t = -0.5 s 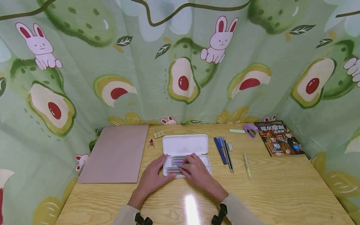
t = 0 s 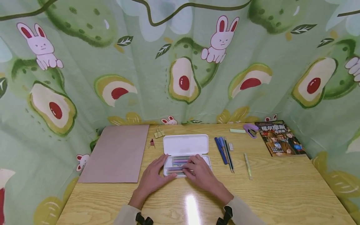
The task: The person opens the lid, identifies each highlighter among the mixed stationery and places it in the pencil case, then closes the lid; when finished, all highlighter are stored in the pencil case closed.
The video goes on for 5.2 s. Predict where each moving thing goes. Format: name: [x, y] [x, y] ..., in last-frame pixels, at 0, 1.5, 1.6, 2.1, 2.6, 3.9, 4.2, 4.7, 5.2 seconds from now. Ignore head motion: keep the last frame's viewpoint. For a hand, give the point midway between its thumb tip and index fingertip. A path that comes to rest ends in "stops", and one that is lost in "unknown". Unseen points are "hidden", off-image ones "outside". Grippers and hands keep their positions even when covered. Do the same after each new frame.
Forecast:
yellow highlighter: [247, 166] [250, 164] [250, 163] [228, 159] [195, 167] [182, 171] stops
right hand: [184, 167] [251, 165] [251, 165] [231, 161] [201, 167] [193, 158] [205, 147] [205, 144] [208, 140]

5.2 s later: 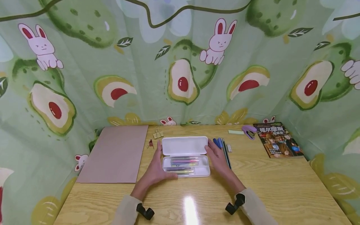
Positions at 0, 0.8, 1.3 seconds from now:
white pencil case: [186, 157] [186, 165] [186, 166]
left hand: [170, 156] [176, 169] [175, 161]
right hand: [207, 141] [203, 163] [201, 163]

